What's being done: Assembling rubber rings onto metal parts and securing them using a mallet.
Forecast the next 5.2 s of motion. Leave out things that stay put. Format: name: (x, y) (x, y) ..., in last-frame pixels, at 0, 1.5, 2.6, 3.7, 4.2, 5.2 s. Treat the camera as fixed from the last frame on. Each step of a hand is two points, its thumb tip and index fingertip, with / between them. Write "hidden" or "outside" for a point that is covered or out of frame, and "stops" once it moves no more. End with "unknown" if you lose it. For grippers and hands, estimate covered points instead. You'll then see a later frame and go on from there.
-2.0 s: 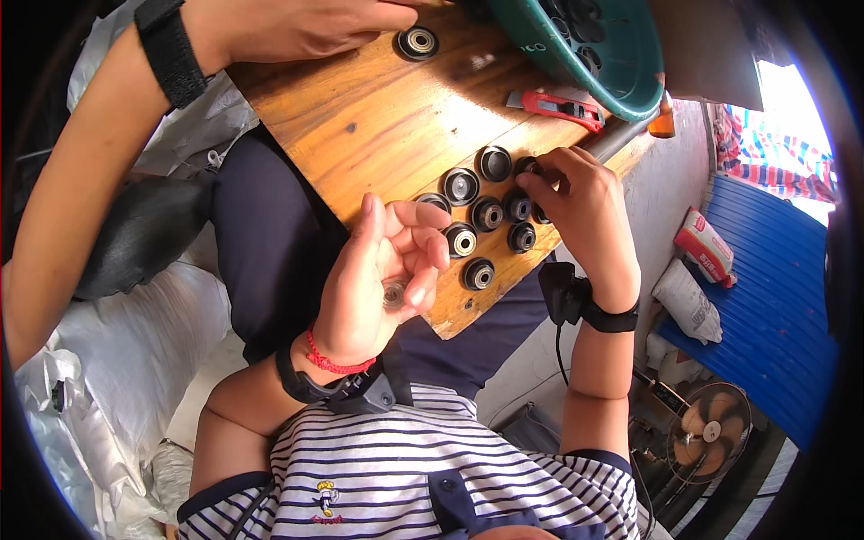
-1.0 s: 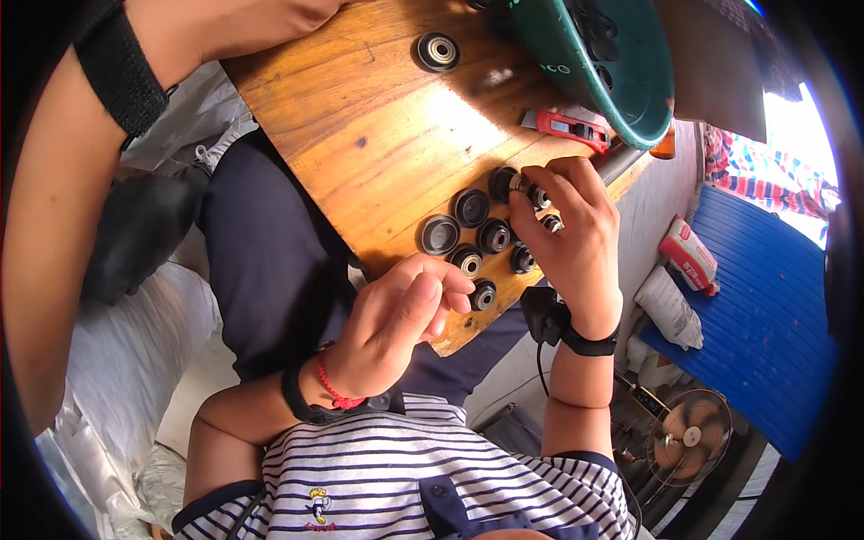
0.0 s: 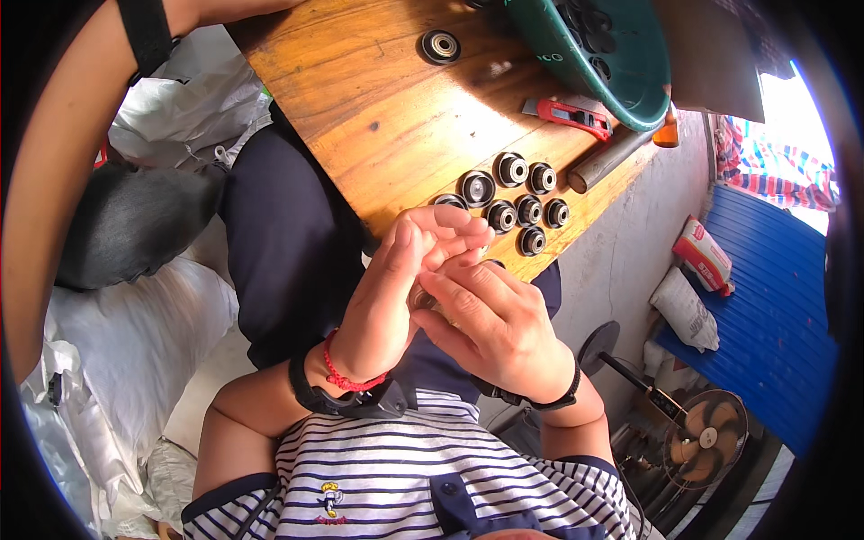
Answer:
red utility knife: (568, 115) (568, 115) (483, 375) (475, 392) (486, 357) (465, 348)
black ring wheel: (448, 204) (438, 218) (477, 406) (461, 364) (468, 381) (464, 329)
left hand: (388, 217)/(470, 221) (437, 235)/(440, 182) (466, 413)/(491, 319) (472, 367)/(476, 293) (467, 383)/(489, 307) (452, 331)/(495, 276)
right hand: (427, 318)/(426, 276) (556, 173)/(566, 140) (484, 384)/(475, 370) (469, 400)/(470, 377) (481, 366)/(487, 351) (473, 346)/(486, 326)

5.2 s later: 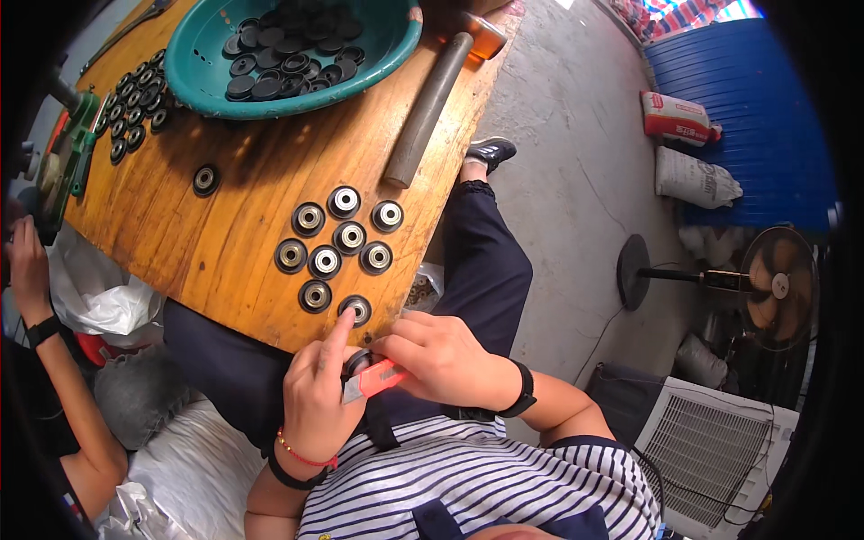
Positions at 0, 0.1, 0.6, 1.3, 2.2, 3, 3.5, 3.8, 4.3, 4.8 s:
red utility knife: (378, 378) (378, 379) (395, 178) (349, 108) stops
orange-headed mallet: (441, 81) (441, 81) (441, 81) (441, 81) (441, 81) (441, 81) (441, 81) (441, 81) (441, 81) (575, 127)
black ring wheel: (358, 364) (359, 367) (277, 319) (264, 304) (281, 289) (290, 294) (282, 285) (278, 280) (272, 272) (261, 260)
small metal bearing: hidden hidden hidden hidden hidden (393, 286) (343, 280) (315, 277) (270, 272) (258, 261)
left hand: (361, 369)/(348, 310) (361, 371)/(350, 314) (280, 324)/(278, 304) (246, 329)/(252, 319) (294, 303)/(272, 270) (302, 307)/(263, 265) (300, 306)/(266, 260) (299, 307)/(267, 259) (276, 295)/(243, 258) (379, 325)/(362, 295)
right hand: (387, 373)/(378, 352) (389, 373)/(384, 354) (406, 184)/(394, 162) (409, 290)/(411, 293) (429, 263)/(427, 265) (383, 307)/(382, 278) (315, 303)/(296, 275) (318, 301)/(298, 275) (405, 125)/(439, 89) (536, 176)/(560, 145)

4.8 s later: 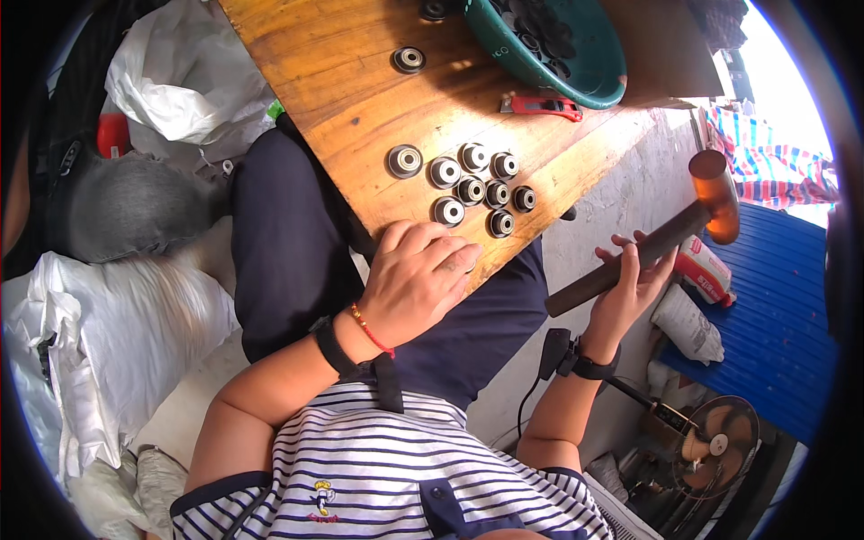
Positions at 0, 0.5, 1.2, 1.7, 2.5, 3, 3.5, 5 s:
orange-headed mallet: (682, 227) (589, 351) (548, 300) (534, 304) (568, 280) (577, 299) (552, 302) (519, 298)
black ring wheel: (405, 161) (405, 161) (405, 161) (421, 202) (449, 278) hidden hidden hidden
black ring wheel: (448, 212) (448, 212) (448, 212) (448, 212) (448, 212) (464, 265) (471, 267) (398, 172)
black ring wheel: (461, 256) (461, 256) (445, 272) (342, 50) stops
small metal bearing: (405, 159) (405, 159) (405, 159) (422, 202) (449, 279) hidden hidden hidden
left hand: (465, 281)/(478, 246) (442, 310)/(442, 239) (441, 290)/(456, 253) (404, 220)/(420, 189) (446, 298)/(463, 239) (443, 299)/(460, 254) (440, 294)/(469, 250) (379, 195)/(388, 154)
right hand: (638, 242)/(658, 232) (545, 367)/(563, 348) (523, 331)/(537, 305) (513, 336)/(524, 313) (546, 319)/(560, 290) (545, 348)/(561, 313) (532, 342)/(539, 308) (512, 331)/(514, 295)

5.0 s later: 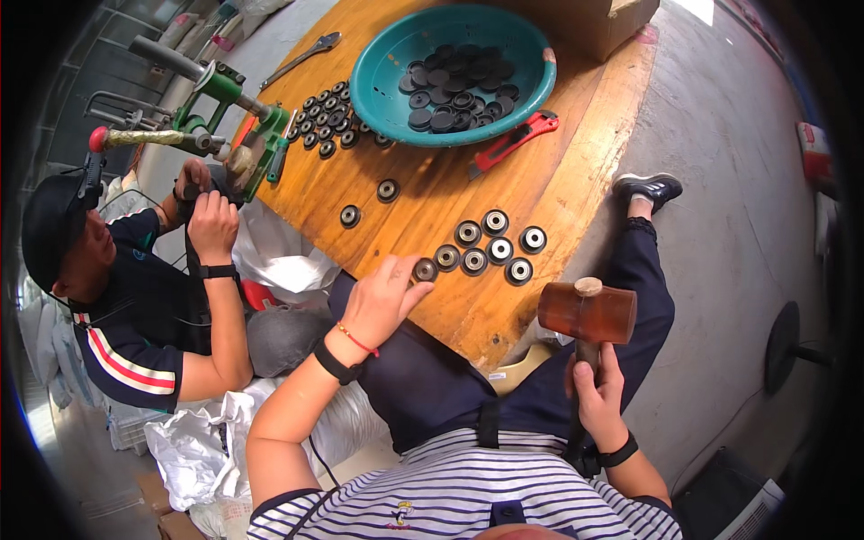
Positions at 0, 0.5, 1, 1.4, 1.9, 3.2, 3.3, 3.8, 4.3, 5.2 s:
orange-headed mallet: (587, 327) (590, 340) (548, 349) (618, 301) (620, 332) (619, 295) (620, 294) (588, 329) (587, 306) (646, 206)
black ring wheel: (447, 256) (480, 318) (476, 320) (473, 321) (469, 322) (380, 240) stops
black ring wheel: (468, 232) (468, 232) (468, 232) (468, 232) (468, 232) (468, 232) (477, 233) (502, 281) (502, 281) hidden
black ring wheel: (499, 250) (499, 250) (499, 250) (499, 250) (499, 250) (499, 250) (504, 251) (521, 292) (521, 292) (529, 289)
black ring wheel: (474, 261) (474, 261) (474, 261) (474, 261) (474, 261) (474, 261) (475, 267) (483, 297) (490, 325) hidden
black ring wheel: (518, 271) (518, 271) (518, 271) (518, 271) (497, 315) (397, 207) stops
black ring wheel: (424, 270) (359, 230) stops
left hand: (427, 289)/(416, 260) (479, 329)/(478, 290) (505, 361)/(458, 297) (529, 342)/(519, 290) (503, 352)/(489, 305) (486, 266)/(460, 212) (523, 298)/(505, 236) (517, 362)/(506, 314) (509, 356)/(470, 302) (537, 338)/(529, 297)
right hand: (579, 363)/(586, 325) (578, 384)/(589, 343) (563, 389)/(561, 356) (604, 349)/(620, 307) (595, 390)/(606, 343) (605, 338)/(614, 303) (606, 340)/(614, 305) (582, 379)/(595, 342) (578, 365)/(589, 329) (615, 284)/(638, 226)

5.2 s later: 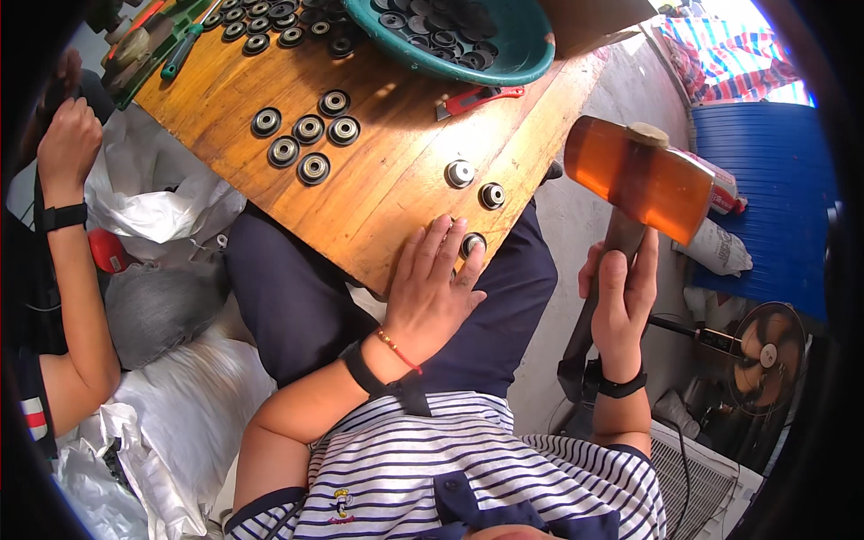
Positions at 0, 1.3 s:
orange-headed mallet: (635, 197) (570, 87)
left hand: (476, 295)/(480, 253) (421, 199)/(431, 152)
right hand: (603, 251)/(615, 208) (536, 125)/(574, 98)

